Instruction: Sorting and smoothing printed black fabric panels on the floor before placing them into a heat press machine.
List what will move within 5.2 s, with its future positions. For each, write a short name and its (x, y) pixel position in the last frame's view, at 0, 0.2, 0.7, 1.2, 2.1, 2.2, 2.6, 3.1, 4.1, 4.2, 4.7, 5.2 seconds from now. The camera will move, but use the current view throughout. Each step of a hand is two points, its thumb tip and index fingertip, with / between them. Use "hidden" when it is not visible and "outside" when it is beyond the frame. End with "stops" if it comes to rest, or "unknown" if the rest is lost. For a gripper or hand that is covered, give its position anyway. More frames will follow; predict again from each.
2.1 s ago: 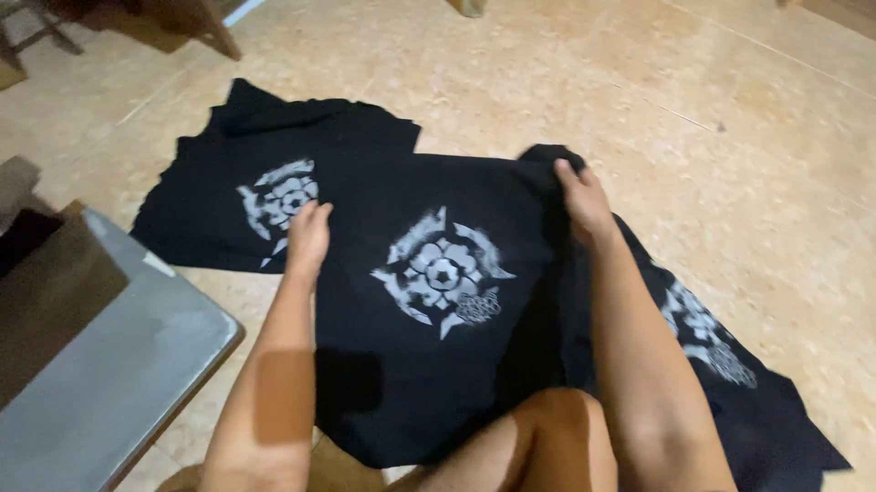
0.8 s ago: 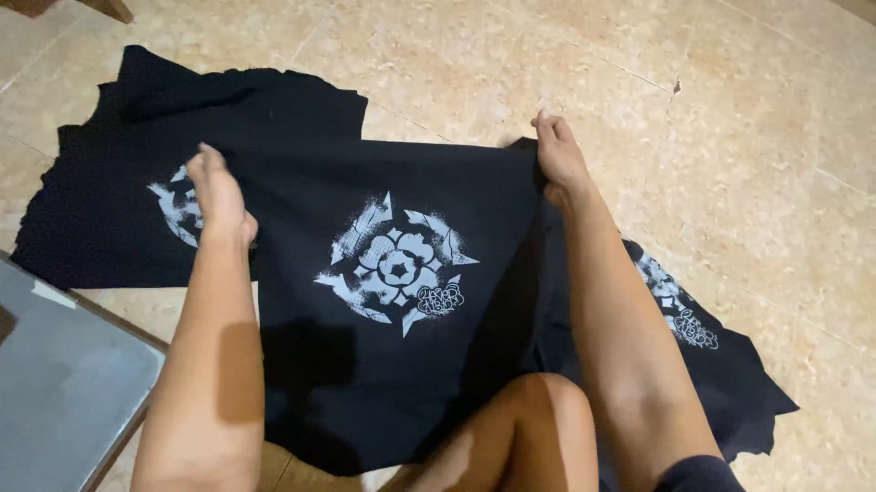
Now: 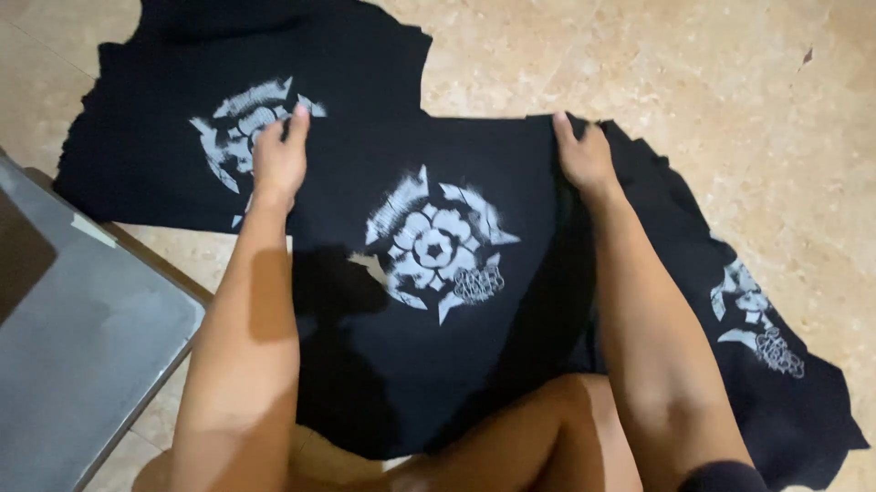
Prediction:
black fabric panel with white flower print: (433, 268) (413, 260) (408, 265) (413, 278) (409, 273) (413, 276) (414, 289) (422, 292) (405, 266) (407, 270) (407, 261) (409, 277)
left hand: (299, 107)/(297, 126) (280, 115)/(266, 144) (375, 236)/(344, 196) (319, 292)/(292, 287) (318, 362)/(298, 359) (321, 391)/(311, 390) (296, 440)/(297, 425) (296, 409)/(297, 407) (387, 266)/(362, 230) (388, 262)/(362, 227) (425, 305)/(407, 268) (428, 360)/(412, 328)
right hand: (553, 111)/(563, 128) (520, 93)/(540, 116) (457, 230)/(464, 209) (521, 264)/(546, 235) (492, 307)/(506, 272) (512, 306)/(528, 272) (537, 319)/(548, 281) (517, 327)/(529, 295) (400, 226)/(402, 183) (442, 197)/(451, 158) (424, 260)/(424, 225) (541, 262)/(572, 231)

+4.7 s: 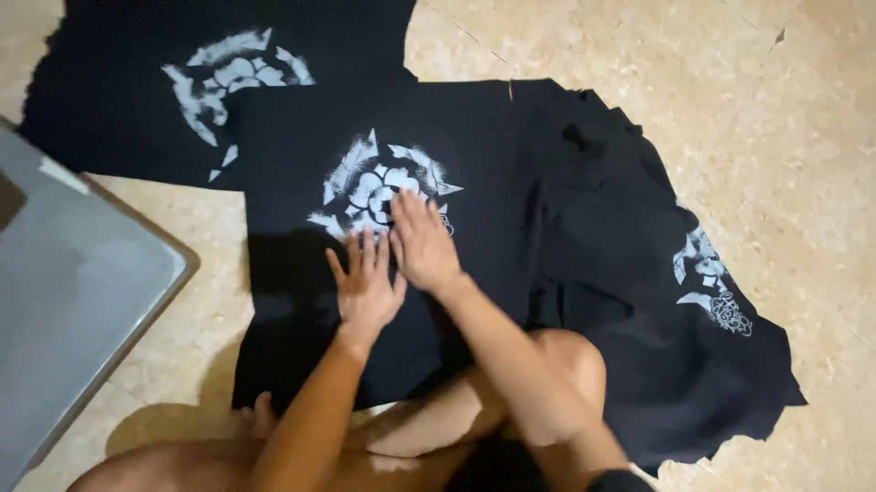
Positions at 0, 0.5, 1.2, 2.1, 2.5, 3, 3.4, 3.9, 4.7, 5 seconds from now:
black fabric panel with white flower print: (383, 225) (387, 238) (396, 238) (385, 232) (377, 229) (329, 132) (323, 68) (331, 128) (235, 158) (243, 154)
left hand: (401, 270)/(383, 233) (402, 322)/(388, 291) (353, 230)/(334, 202) (290, 217)/(274, 227) (260, 203)/(248, 216) (131, 170)/(154, 173) (49, 121)/(76, 97) (59, 163)/(108, 124) (70, 217)/(84, 196) (109, 220)/(131, 200)
right hand: (401, 224)/(401, 190) (514, 230)/(545, 200) (452, 211)/(468, 180) (502, 203)/(522, 207) (496, 210)/(518, 207) (547, 148)/(554, 134) (643, 59)/(648, 37) (603, 147)/(591, 158) (509, 239)/(457, 188) (454, 247)/(438, 175)

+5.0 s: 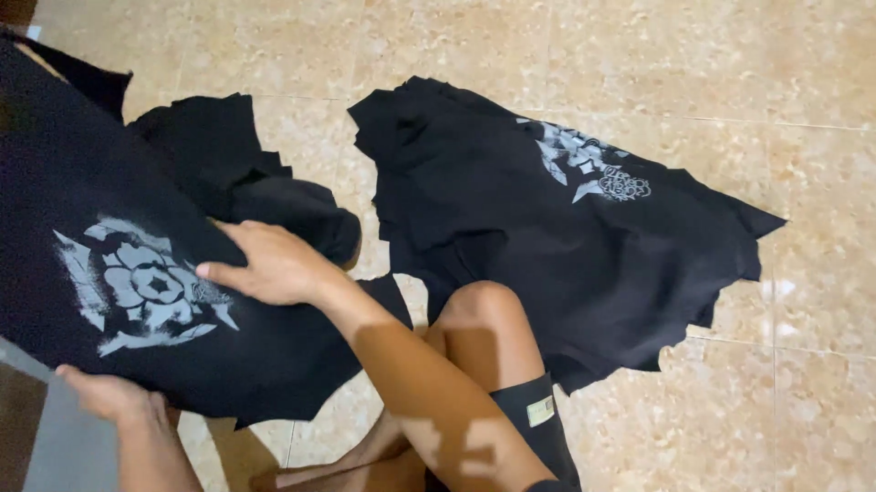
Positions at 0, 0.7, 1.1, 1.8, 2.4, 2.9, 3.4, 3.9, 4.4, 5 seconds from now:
black fabric panel with white flower print: (157, 280) (286, 272) (294, 268) (256, 280) (254, 296) (239, 297) (198, 408) stops
plain black fabric piece: (312, 221) hidden hidden hidden (331, 250) (266, 54) (374, 174) (217, 307) (62, 468) (17, 357)
left hand: (60, 371)/(87, 352) (156, 325)/(177, 321) (185, 308)/(192, 319) (311, 189)/(256, 157) (149, 212)/(109, 182) (303, 170)/(274, 152) (375, 219)/(395, 215) (163, 290)/(173, 282) (33, 307)/(68, 320) outside
right hand: (202, 269)/(196, 225) (361, 216)/(356, 207) (339, 197)/(345, 202) (290, 220)/(291, 208) (335, 256)/(327, 228) (284, 76)/(265, 42) (341, 147)/(339, 153) (237, 221)/(243, 228) (85, 333)/(56, 313) (134, 204)/(109, 193)

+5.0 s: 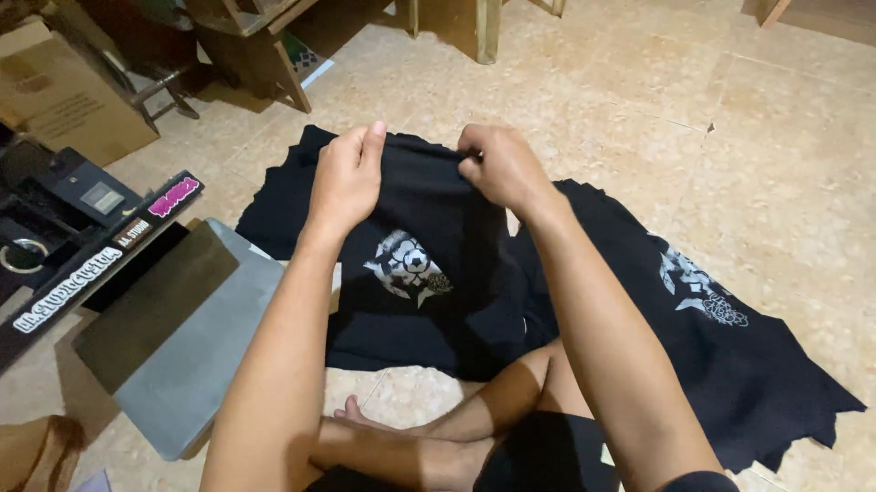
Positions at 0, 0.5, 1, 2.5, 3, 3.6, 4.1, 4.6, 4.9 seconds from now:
plain black fabric piece: (427, 198) (432, 210) (455, 270) (433, 267) (431, 262) (432, 266) (430, 264) (418, 264) (414, 264)
left hand: (380, 128)/(378, 170) (375, 124)/(344, 172) (414, 283)/(404, 293) (358, 341)/(334, 340) (421, 288)/(408, 263) (412, 274)/(396, 254) (378, 274)/(361, 256) (416, 289)/(399, 271) (412, 293)/(395, 272)
right hand: (466, 164)/(457, 154) (501, 148)/(493, 145) (496, 185)/(487, 168) (375, 206)/(355, 171) (431, 283)/(427, 261) (462, 261)/(468, 236) (437, 278)/(444, 256) (356, 238)/(362, 238) (357, 236)/(365, 247)

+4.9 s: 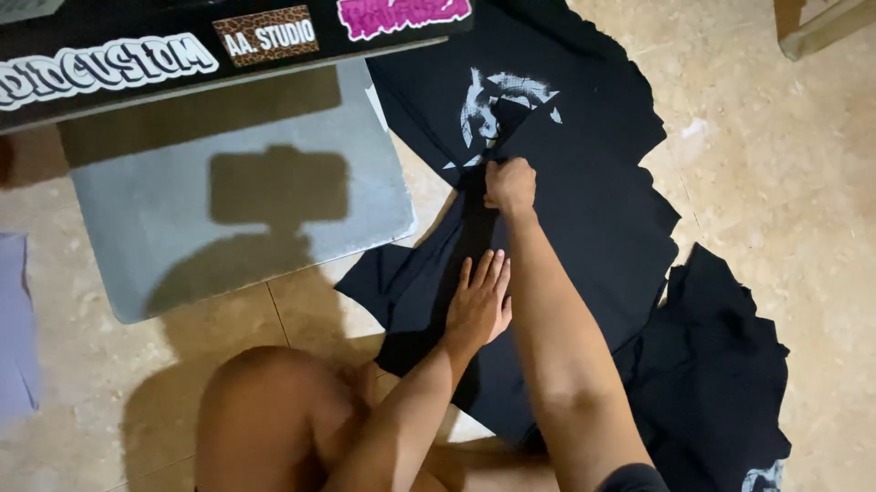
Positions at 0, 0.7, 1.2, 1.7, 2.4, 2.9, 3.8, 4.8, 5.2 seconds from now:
left hand: (508, 299)/(509, 261) (510, 295)/(508, 259) (477, 270)/(447, 235) (533, 291)/(532, 254) (553, 250)/(560, 218) (571, 247)/(580, 214) (593, 203)/(582, 164) (594, 144)/(536, 144) (579, 140)/(570, 115)
right hand: (490, 168)/(488, 187) (482, 182)/(476, 178) (478, 195)/(475, 164) (541, 286)/(565, 265) (572, 261)/(597, 246) (598, 261)/(617, 241) (604, 212)/(629, 214) (611, 207)/(636, 217) (591, 225)/(639, 197)

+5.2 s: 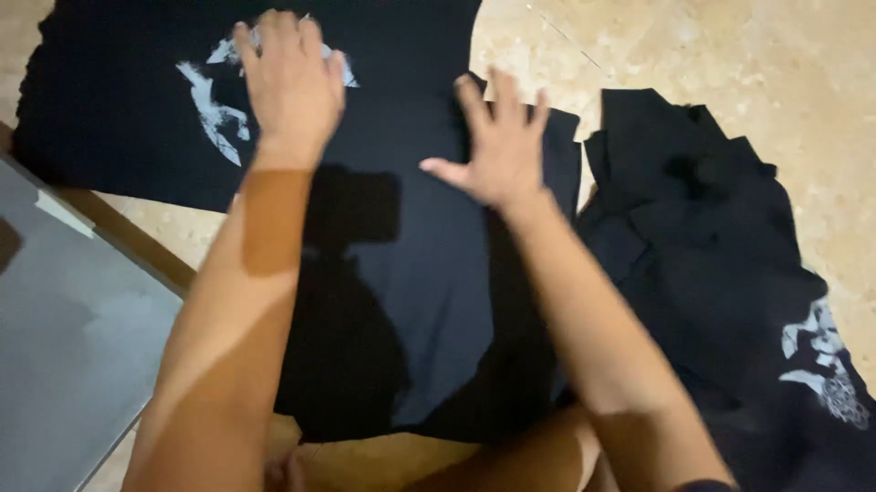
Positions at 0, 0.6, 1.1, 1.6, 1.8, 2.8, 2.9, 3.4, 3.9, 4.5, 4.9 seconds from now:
plain black fabric piece: (411, 253) (413, 280) (416, 268) (414, 273) (412, 270) (413, 284) (410, 286) (397, 271) (402, 277) (402, 268) (402, 268)
left hand: (344, 61)/(309, 35) (353, 331)/(316, 298) (300, 391)/(262, 360) (288, 355)/(283, 346) (271, 352)/(269, 346) (267, 433)/(280, 429) (267, 443)/(281, 442) (263, 416)/(276, 406) (380, 390)/(392, 338) (376, 369)/(390, 339) (380, 364)/(388, 356)
right hand: (423, 162)/(463, 84) (452, 344)/(489, 296) (485, 419)/(503, 380) (548, 307)/(562, 304) (511, 336)/(532, 326) (517, 341)/(526, 339) (515, 340)/(527, 341) (504, 321)/(512, 314) (428, 409)/(407, 349) (428, 393)/(420, 351) (437, 386)/(419, 339)

